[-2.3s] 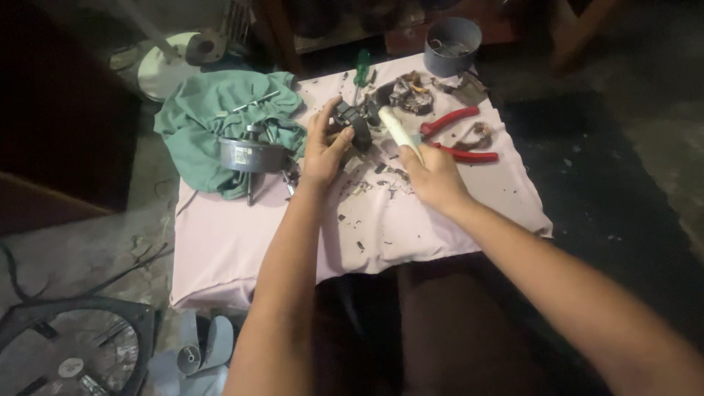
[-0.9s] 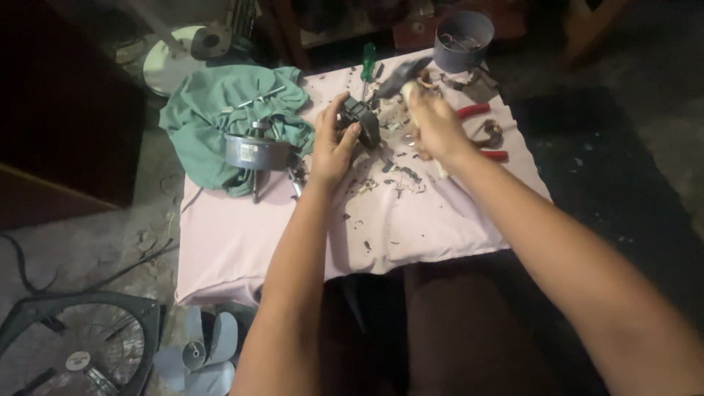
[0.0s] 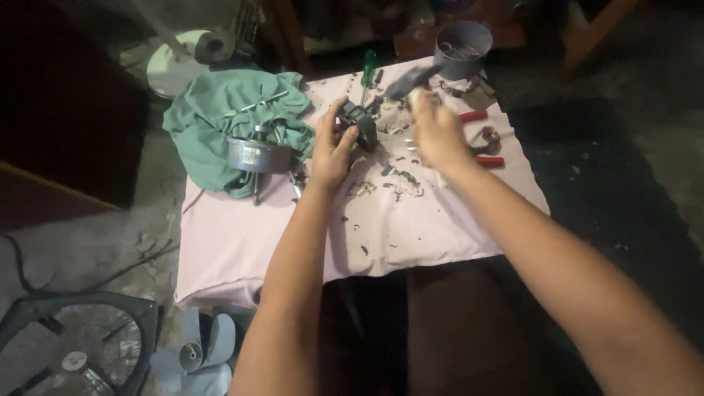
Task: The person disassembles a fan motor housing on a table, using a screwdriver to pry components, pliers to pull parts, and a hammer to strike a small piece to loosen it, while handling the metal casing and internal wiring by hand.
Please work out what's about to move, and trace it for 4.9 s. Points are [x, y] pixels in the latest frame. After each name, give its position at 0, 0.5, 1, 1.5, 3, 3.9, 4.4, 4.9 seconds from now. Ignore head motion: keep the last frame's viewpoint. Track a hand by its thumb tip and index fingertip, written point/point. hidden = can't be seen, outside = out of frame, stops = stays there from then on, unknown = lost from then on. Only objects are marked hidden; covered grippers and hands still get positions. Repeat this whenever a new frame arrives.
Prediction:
hammer with white handle: [421, 110] [401, 126] [402, 123] [400, 125] [388, 122] [385, 96] [387, 121] [385, 129]
left hand: [356, 130]/[344, 98] [360, 132]/[343, 100] [361, 130]/[333, 100] [362, 128]/[362, 116] [343, 127]/[342, 106] [342, 125]/[335, 105] [349, 127]/[337, 103] [340, 125]/[333, 102]
right hand: [423, 94]/[417, 131] [399, 113]/[395, 141] [376, 132]/[385, 125] [380, 125]/[387, 128] [379, 125]/[385, 132] [379, 97]/[385, 104] [379, 123]/[373, 117] [374, 130]/[382, 134]

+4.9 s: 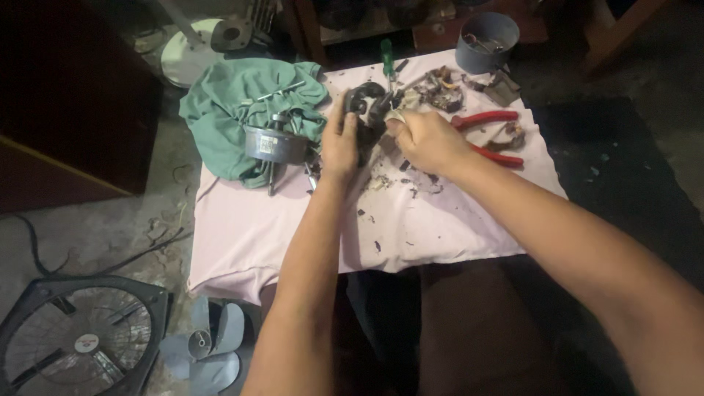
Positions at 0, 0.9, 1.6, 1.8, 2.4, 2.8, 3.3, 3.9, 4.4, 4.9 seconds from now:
hammer with white handle: [400, 121] [393, 141] [417, 130] [403, 129] [426, 124] [423, 124] [433, 113] [421, 101] [423, 116] [386, 110]
dark ring-shaped motor stator: [366, 110] [356, 111] [374, 113] [364, 126] [365, 123] [373, 121] [380, 128] [379, 130] [382, 130] [373, 123]
left hand: [353, 115]/[346, 92] [346, 109]/[337, 90] [371, 125]/[356, 92] [381, 133]/[366, 102] [350, 114]/[335, 83] [391, 128]/[350, 87] [391, 154]/[345, 98] [395, 155]/[353, 97] [396, 151]/[361, 107] [389, 155]/[360, 100]
right hand: [390, 121]/[397, 126] [391, 122]/[384, 145] [442, 110]/[421, 125] [408, 107]/[394, 124] [408, 123]/[409, 127] [411, 126]/[404, 117] [430, 131]/[436, 127] [427, 118]/[420, 128] [418, 129]/[417, 121] [369, 145]/[384, 123]

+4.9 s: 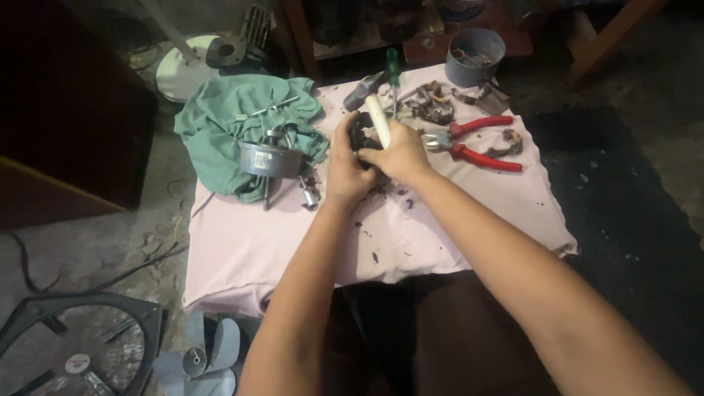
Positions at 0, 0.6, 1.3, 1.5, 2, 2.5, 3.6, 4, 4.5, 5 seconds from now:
hammer with white handle: [380, 121] [404, 117] [401, 128] [404, 112] [394, 126] [387, 123] [445, 67] [407, 126] [408, 109] [406, 62]
dark ring-shaped motor stator: [366, 134] [372, 132] [356, 132] [356, 130] [359, 131] [350, 130] stops
left hand: [383, 165]/[354, 112] [389, 169]/[355, 99] [382, 138]/[343, 94] [385, 140]/[345, 98] [383, 138]/[344, 94] [379, 137]/[337, 95] [385, 149]/[345, 100] [377, 147]/[344, 107] [375, 141]/[341, 101] [373, 137]/[336, 100]
right hand: [363, 155]/[377, 134] [382, 135]/[395, 130] [398, 132]/[397, 147] [406, 115]/[398, 129] [389, 127]/[395, 129] [379, 124]/[388, 130] [436, 74]/[420, 92] [408, 123]/[397, 136] [412, 108]/[402, 129] [409, 71]/[400, 93]

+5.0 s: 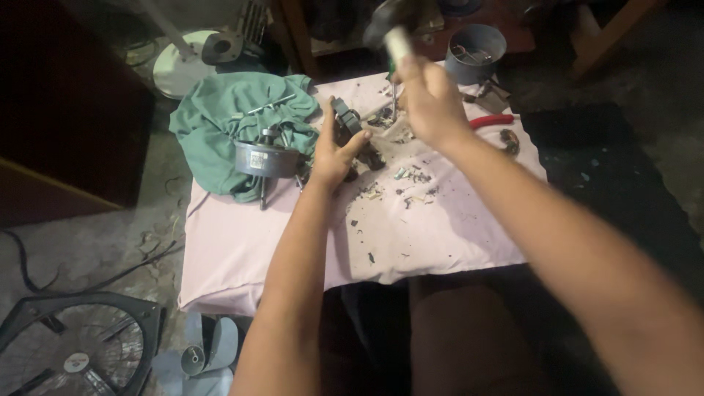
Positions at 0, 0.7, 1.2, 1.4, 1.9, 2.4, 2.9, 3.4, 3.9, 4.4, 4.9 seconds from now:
hammer with white handle: [404, 57] [386, 107] [394, 86] [452, 34] [488, 31] [505, 57] [476, 98] [410, 127] [397, 143] [396, 146] [442, 102]
left hand: [371, 133]/[333, 96] [363, 132]/[329, 97] [366, 140]/[335, 98] [369, 138]/[335, 93] [370, 140]/[336, 95] [378, 147]/[344, 96] [380, 146]/[350, 95] [381, 148]/[351, 96] [380, 150]/[349, 98] [378, 146]/[349, 97] [349, 123]/[337, 103]
right hand: [406, 66]/[397, 89] [390, 100]/[390, 121] [397, 89]/[399, 111] [449, 53]/[428, 73] [476, 44]/[444, 68] [484, 61]/[456, 73] [466, 99]/[437, 115] [418, 124]/[399, 143] [413, 125]/[398, 145] [409, 126]/[398, 151] [433, 108]/[434, 106]

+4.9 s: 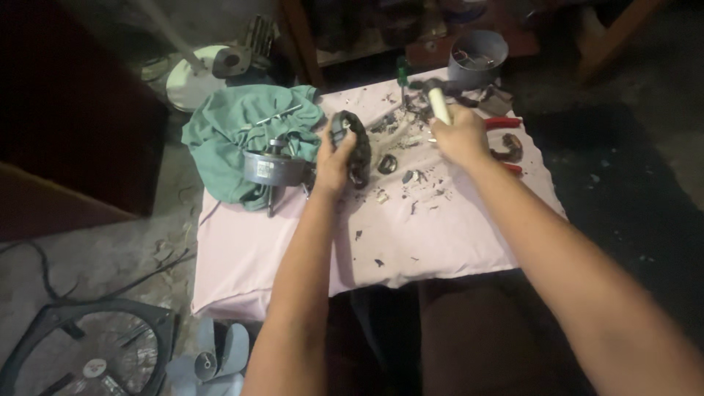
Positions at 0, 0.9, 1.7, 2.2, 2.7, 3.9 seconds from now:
hammer with white handle: [441, 111] [424, 121] stops
dark ring-shaped motor stator: [351, 143] [356, 137] [366, 139] [371, 134] stops
left hand: [350, 134]/[338, 115] [348, 138]/[337, 108] [354, 134]/[351, 112] [363, 152]/[351, 109] stops
right hand: [432, 117]/[434, 115] [387, 147]/[390, 126] [382, 123]/[371, 127] [391, 114]/[381, 111] [388, 110]/[374, 118] [389, 109]/[373, 121]

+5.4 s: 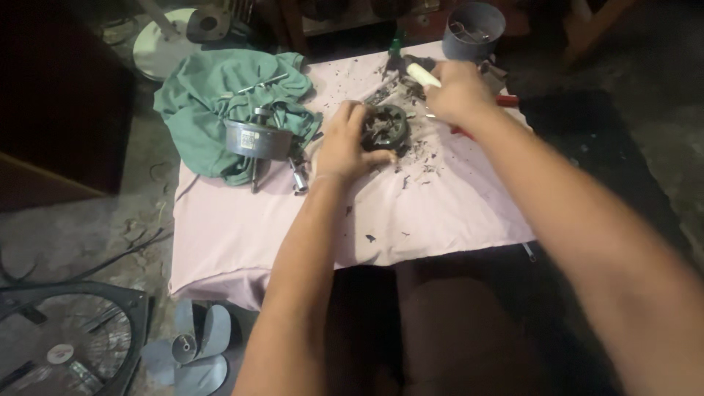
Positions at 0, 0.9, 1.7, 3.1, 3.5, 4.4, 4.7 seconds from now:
hammer with white handle: [427, 79] [396, 113] [384, 122] [450, 119] [450, 119] [436, 114] [410, 133]
dark ring-shaped motor stator: [382, 128] [361, 119] [355, 121] [326, 116] [330, 116] [333, 114] [341, 115]
left hand: [392, 164]/[372, 114] [386, 139]/[340, 94] [380, 142]/[344, 99] [320, 111]/[329, 99] [316, 110]/[327, 96] [342, 112]/[329, 98] [353, 112]/[338, 97]
right hand: [429, 93]/[434, 84] [401, 125]/[411, 128] [385, 132]/[401, 137] [382, 130]/[376, 107] [364, 153]/[364, 140] [440, 105]/[445, 94] [416, 150]/[412, 132]

